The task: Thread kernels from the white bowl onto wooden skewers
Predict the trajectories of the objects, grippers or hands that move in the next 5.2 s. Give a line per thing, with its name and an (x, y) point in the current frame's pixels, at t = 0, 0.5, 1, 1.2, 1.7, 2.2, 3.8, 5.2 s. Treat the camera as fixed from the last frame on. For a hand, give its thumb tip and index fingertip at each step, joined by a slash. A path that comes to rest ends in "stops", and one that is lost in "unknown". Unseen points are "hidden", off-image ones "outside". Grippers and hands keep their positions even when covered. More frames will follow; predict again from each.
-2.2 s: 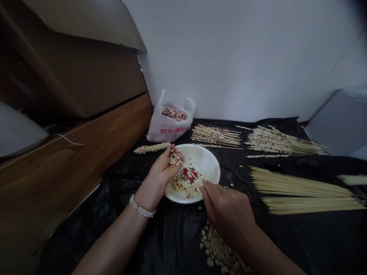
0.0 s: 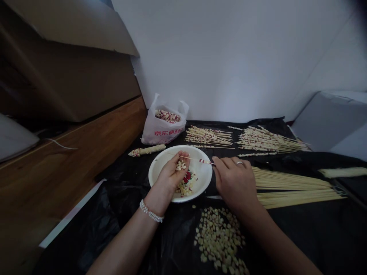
wooden skewer being threaded: (206, 162) (207, 165) (207, 165) (206, 166) (205, 167) (205, 167) (205, 168) (205, 170)
right hand: (215, 168)/(213, 163) (214, 173)/(208, 165) (214, 172)/(209, 166) (212, 173)/(208, 166) (211, 174)/(207, 167) (212, 175)/(204, 164) (213, 176)/(205, 165) (209, 178)/(204, 167)

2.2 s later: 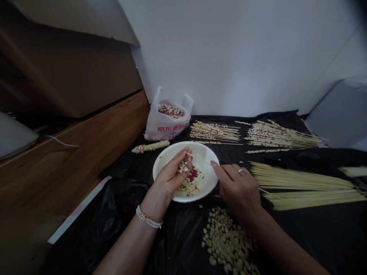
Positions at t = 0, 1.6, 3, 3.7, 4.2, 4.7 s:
wooden skewer being threaded: (212, 164) (213, 166) (213, 168) (212, 165) (209, 181) (212, 186)
handful of corn kernels: (183, 167) (183, 167) (183, 169) (182, 168) (173, 163) (176, 164)
left hand: (186, 155)/(187, 147) (187, 154)/(186, 147) (188, 154)/(187, 147) (187, 164)/(187, 150) (175, 157)/(176, 150) (179, 165)/(177, 148)
right hand: (221, 174)/(212, 162) (221, 175)/(213, 163) (218, 177)/(212, 165) (219, 170)/(211, 166) (214, 184)/(210, 191) (215, 186)/(219, 199)

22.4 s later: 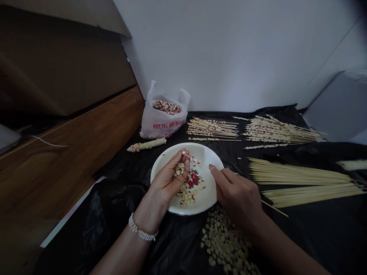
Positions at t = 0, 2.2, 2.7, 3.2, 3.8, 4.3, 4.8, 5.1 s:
wooden skewer being threaded: (209, 168) (208, 171) (199, 164) (201, 167) (198, 167) (201, 165) (206, 166) (212, 163)
handful of corn kernels: hidden (181, 169) (164, 163) (170, 165) (183, 171) (186, 174) (192, 178) (182, 170)
right hand: (217, 177)/(211, 166) (213, 178)/(208, 164) (217, 177)/(215, 175) (218, 182)/(215, 188) (212, 180)/(210, 187) (213, 177)/(214, 185) (213, 174)/(207, 163) (219, 172)/(215, 162)

